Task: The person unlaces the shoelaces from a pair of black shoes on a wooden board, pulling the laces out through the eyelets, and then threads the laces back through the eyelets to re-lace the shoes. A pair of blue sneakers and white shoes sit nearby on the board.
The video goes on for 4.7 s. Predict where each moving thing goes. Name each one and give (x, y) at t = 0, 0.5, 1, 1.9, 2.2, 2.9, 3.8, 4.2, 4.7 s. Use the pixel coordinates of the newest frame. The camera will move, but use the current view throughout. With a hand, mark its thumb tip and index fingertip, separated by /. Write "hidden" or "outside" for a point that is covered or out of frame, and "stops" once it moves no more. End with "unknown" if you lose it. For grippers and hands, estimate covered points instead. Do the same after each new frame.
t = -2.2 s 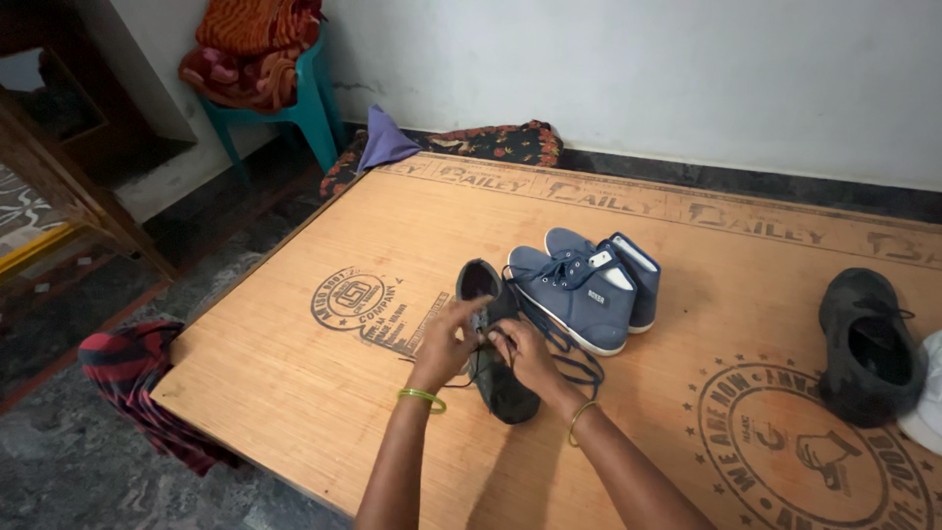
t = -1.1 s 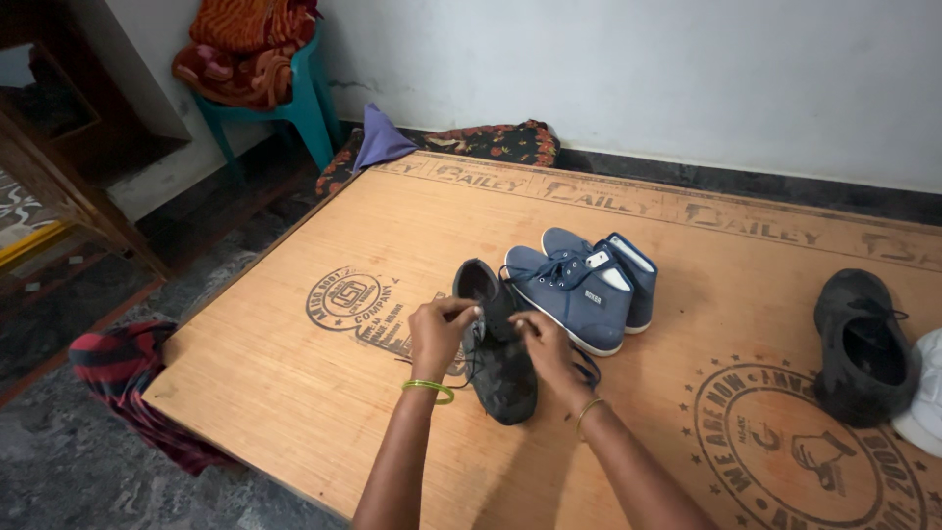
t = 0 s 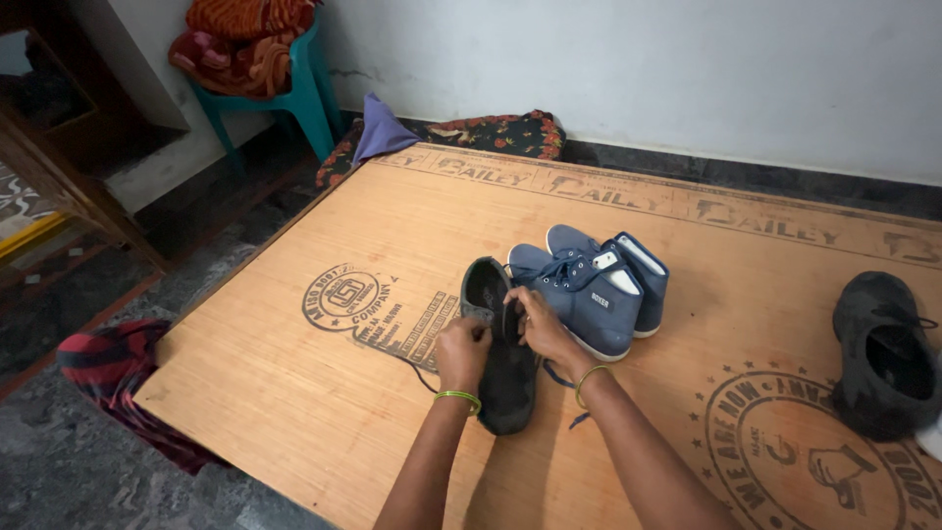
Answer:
black shoelace: (486, 339) (490, 338) (495, 335) (495, 343) (492, 341) (501, 337) (510, 341) (511, 337) (511, 333)
left hand: (488, 329)/(484, 325) (496, 331)/(494, 324) (497, 331)/(490, 323) (492, 333)/(488, 331) (486, 331)/(486, 331) (493, 332)/(496, 329) (506, 338)/(500, 338) (508, 335)/(499, 333) (506, 330)/(503, 325)
right hand: (528, 327)/(506, 303) (528, 330)/(505, 303) (513, 336)/(514, 326) (500, 347)/(509, 327) (494, 347)/(507, 327) (517, 331)/(521, 326) stops

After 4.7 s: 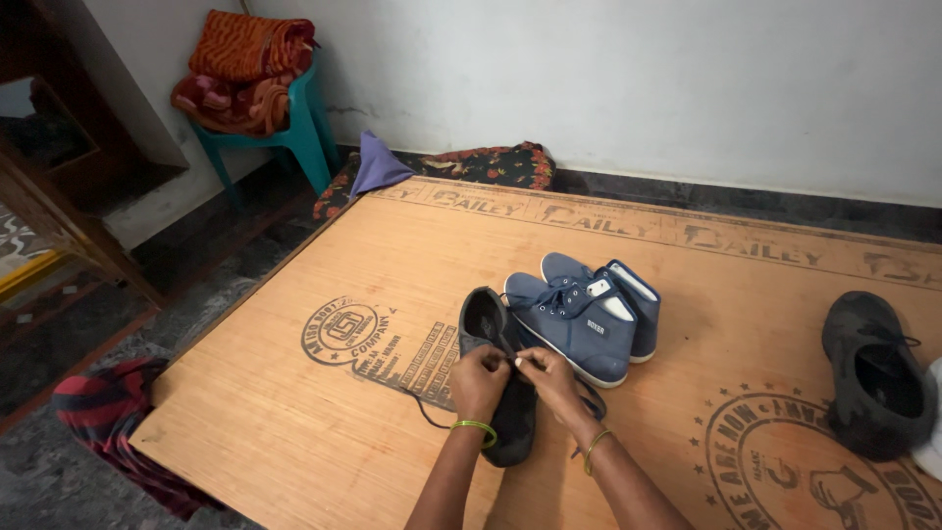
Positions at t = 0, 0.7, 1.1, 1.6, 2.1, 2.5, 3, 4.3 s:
black shoelace: (509, 364) (510, 367) (510, 366) (510, 363) (495, 361) (492, 367) (483, 365) (499, 356)
left hand: (504, 361)/(501, 356) (502, 361)/(497, 360) (505, 363)/(499, 360) (504, 364)/(499, 360) (451, 368)/(445, 361) (472, 381)/(467, 372) (422, 369)/(419, 368) (463, 361)/(462, 347)
right hand: (519, 362)/(515, 358) (521, 361)/(515, 359) (520, 362)/(515, 360) (524, 358)/(515, 360) (625, 286)/(631, 284) (513, 367)/(510, 355) (570, 340)/(568, 341) (532, 353)/(530, 351)

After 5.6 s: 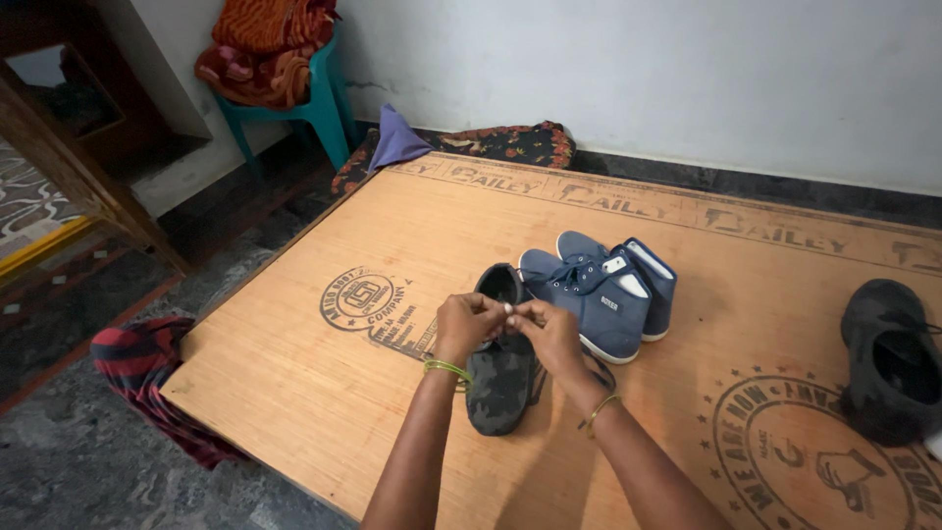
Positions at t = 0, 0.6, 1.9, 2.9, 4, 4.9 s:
black shoelace: (503, 321) (496, 325) (484, 328) (469, 331) (482, 335) (498, 324)
left hand: (503, 304)/(498, 317) (483, 311)/(489, 308) (479, 328)/(477, 320) (456, 323)/(455, 322) (427, 333)/(442, 315) (490, 316)/(490, 306)
right hand: (511, 317)/(510, 310) (504, 328)/(508, 324) (497, 323)/(499, 318) (496, 322)/(484, 308) (538, 323)/(531, 322) (512, 309)/(511, 308)

